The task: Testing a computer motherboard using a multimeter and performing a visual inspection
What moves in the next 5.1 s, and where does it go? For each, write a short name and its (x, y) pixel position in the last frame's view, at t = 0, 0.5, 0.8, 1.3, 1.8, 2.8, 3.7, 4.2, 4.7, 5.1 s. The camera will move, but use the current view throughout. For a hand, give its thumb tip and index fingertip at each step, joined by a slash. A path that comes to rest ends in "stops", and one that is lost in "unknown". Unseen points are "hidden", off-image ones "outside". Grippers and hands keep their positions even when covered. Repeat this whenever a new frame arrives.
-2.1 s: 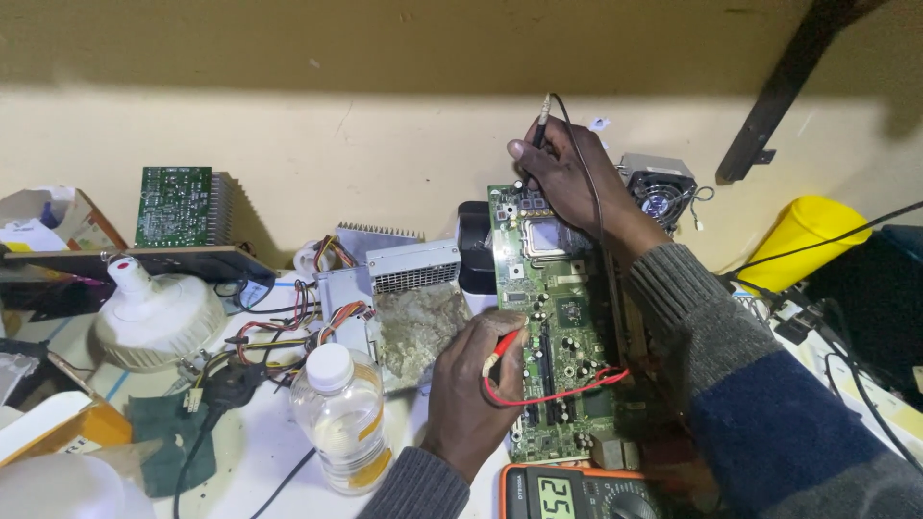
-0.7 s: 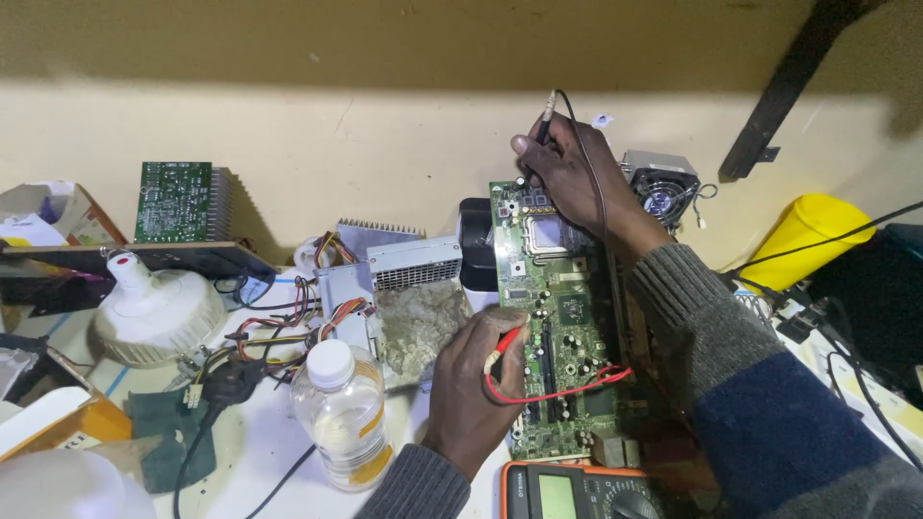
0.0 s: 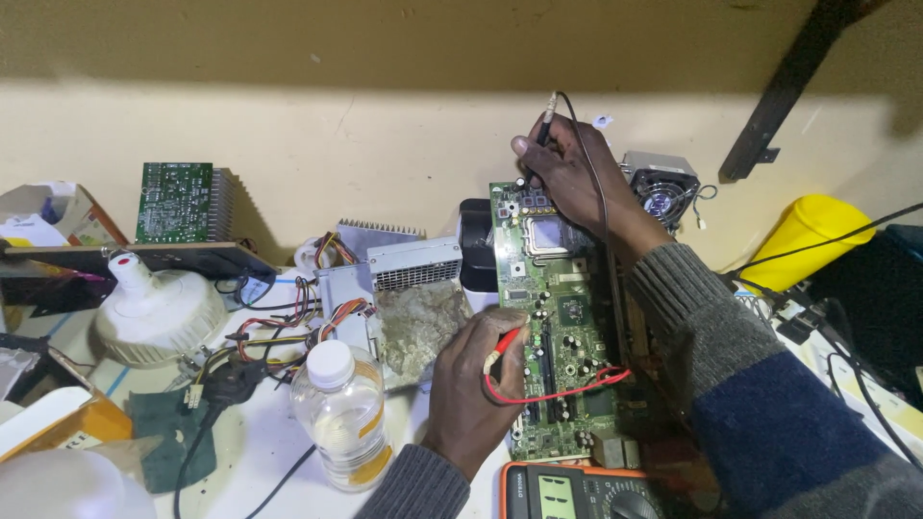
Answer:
black multimeter probe: (544, 134) (550, 132) (547, 133) (539, 137) (543, 137) (549, 210) stops
right hand: (510, 140)/(523, 160) (519, 135)/(527, 155) (514, 139)/(523, 155) (508, 144)/(519, 164) (504, 145)/(519, 168) (519, 198)/(537, 202) stops

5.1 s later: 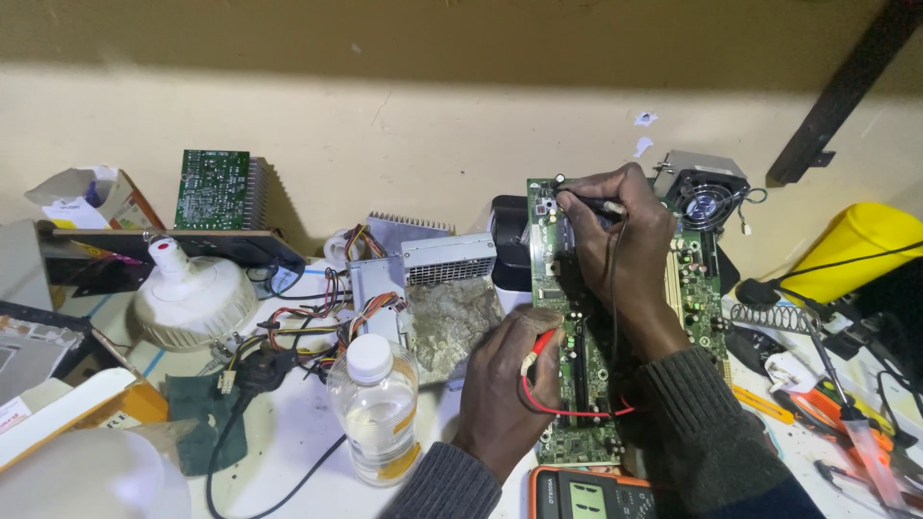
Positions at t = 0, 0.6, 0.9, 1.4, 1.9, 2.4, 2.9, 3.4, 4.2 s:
black multimeter probe: (591, 203) (593, 203) (593, 202) (592, 201) (594, 202) (593, 202) (592, 201) (591, 202) (770, 273)
right hand: (563, 191)/(581, 193) (564, 192)/(580, 193) (563, 190)/(582, 193) (559, 190)/(576, 193) (565, 190)/(583, 194) (563, 190)/(581, 193) (564, 190)/(579, 192) (563, 190)/(579, 191) (761, 251)/(748, 241)

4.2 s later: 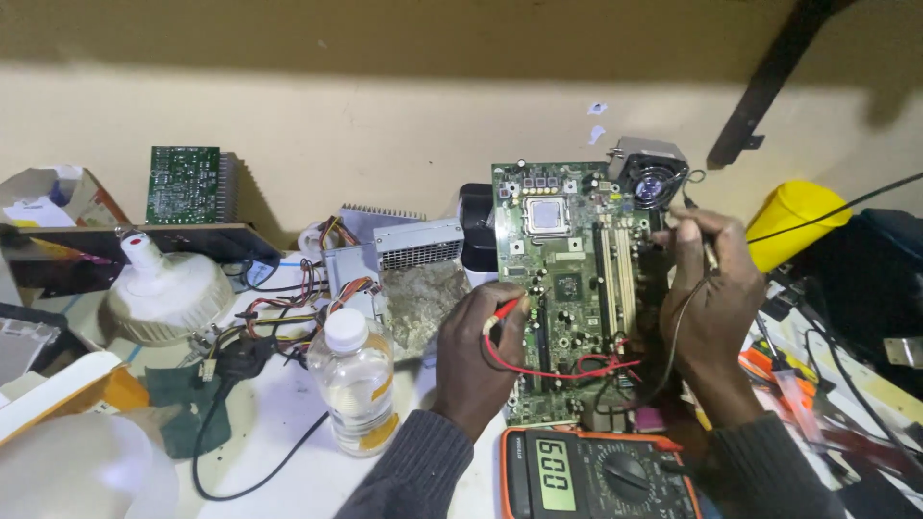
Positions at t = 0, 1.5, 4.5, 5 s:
green computer motherboard: (584, 296) (651, 370) (709, 309) (719, 303)
red multimeter probe: (506, 308) (485, 283) (596, 347) hidden
black multimeter probe: (697, 239) (762, 320) hidden hidden
left hand: (523, 303)/(521, 299) (525, 238)/(517, 223) (591, 273)/(621, 219) (586, 291)/(625, 245)
right hand: (687, 220)/(679, 212) (729, 316)/(723, 289) unknown

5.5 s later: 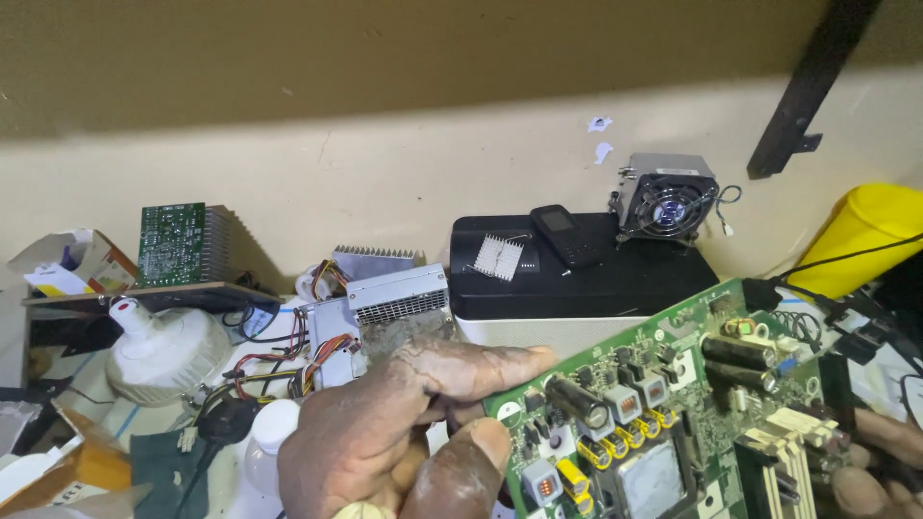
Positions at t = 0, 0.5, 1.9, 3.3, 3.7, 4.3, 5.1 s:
green computer motherboard: (692, 461) (672, 464) (678, 460) (678, 459) (675, 463) (675, 462) (665, 468)
left hand: (493, 418)/(538, 362) (457, 430)/(512, 360) (468, 453)/(526, 376) (452, 417)/(517, 362) (460, 417)/(507, 365) (463, 412)/(513, 360) (456, 400)/(497, 345)
right hand: (837, 462)/(838, 411) (840, 436)/(789, 423) (805, 452)/(785, 402) unknown

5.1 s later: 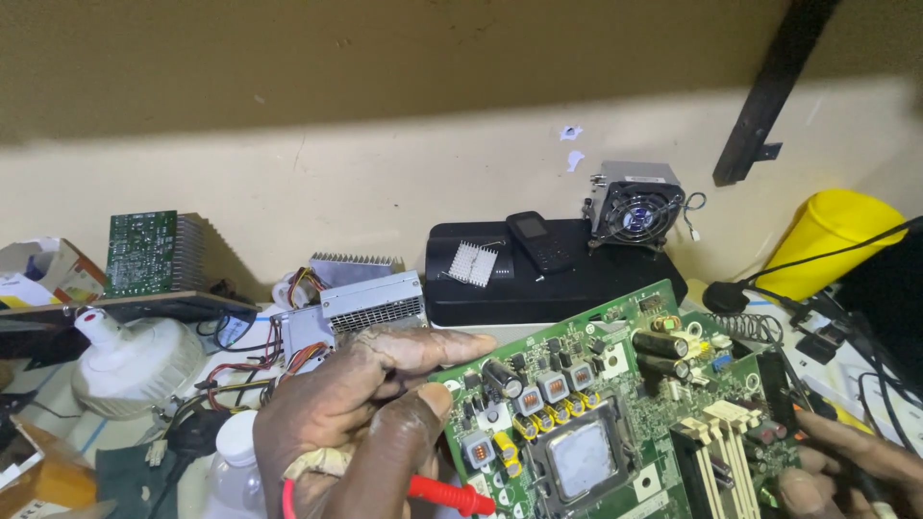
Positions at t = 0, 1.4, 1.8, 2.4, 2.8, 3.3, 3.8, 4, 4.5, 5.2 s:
green computer motherboard: (642, 461) (643, 464) (643, 465) (642, 466) (618, 474) (714, 403) (820, 346) (765, 353) (682, 340) (598, 328)
red multimeter probe: (440, 493) (438, 493) (439, 495) (441, 491) (451, 474) (439, 465) (499, 427) (509, 406) (492, 439) (453, 447)
black multimeter probe: hidden hidden hidden (838, 467) (767, 466) (906, 476) outside outside (849, 411) (726, 352)
left hand: (435, 396)/(475, 342) (435, 398)/(476, 344) (434, 399)/(478, 343) (434, 391)/(482, 337) (439, 381)/(481, 334) (409, 355)/(507, 334) (556, 428)/(566, 408) (562, 433)/(559, 407) (523, 446)/(530, 423) (490, 444)/(485, 436)
right hand: (825, 458)/(809, 412) (780, 468)/(803, 411) (820, 450)/(806, 404) (770, 465)/(791, 401) (713, 448)/(730, 439) (833, 419)/(840, 412) outside (910, 399)/outside (784, 357)/(823, 373) (677, 322)/(708, 328)

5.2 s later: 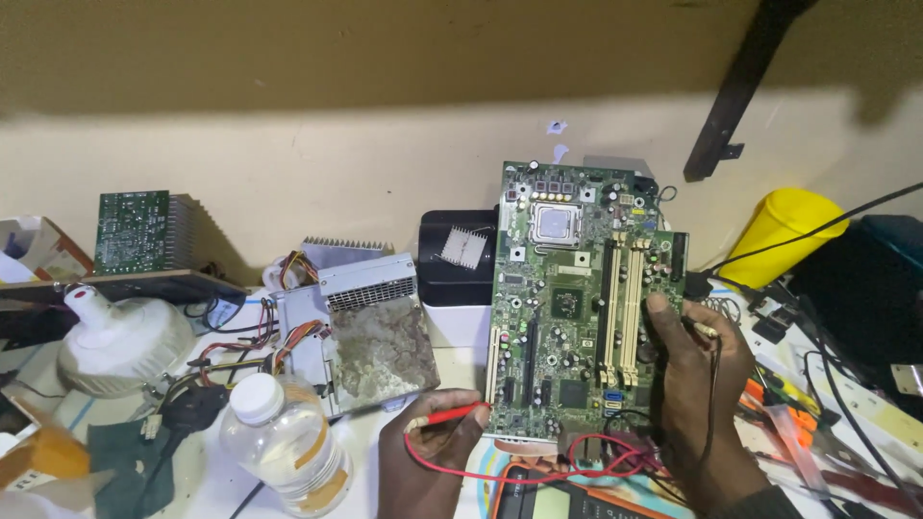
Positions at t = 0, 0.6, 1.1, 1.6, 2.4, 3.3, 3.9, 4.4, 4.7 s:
black multimeter probe: (695, 326) (694, 326) (695, 325) (694, 326) (705, 311) (600, 335) (565, 359) (566, 360) (565, 367)
right hand: (654, 300)/(680, 306) (655, 302)/(679, 308) (652, 301)/(675, 306) (652, 303)/(677, 307) (674, 292)/(687, 280) (576, 326)/(561, 306) (543, 353)/(545, 333) (545, 354)/(554, 337) (540, 358)/(553, 344)

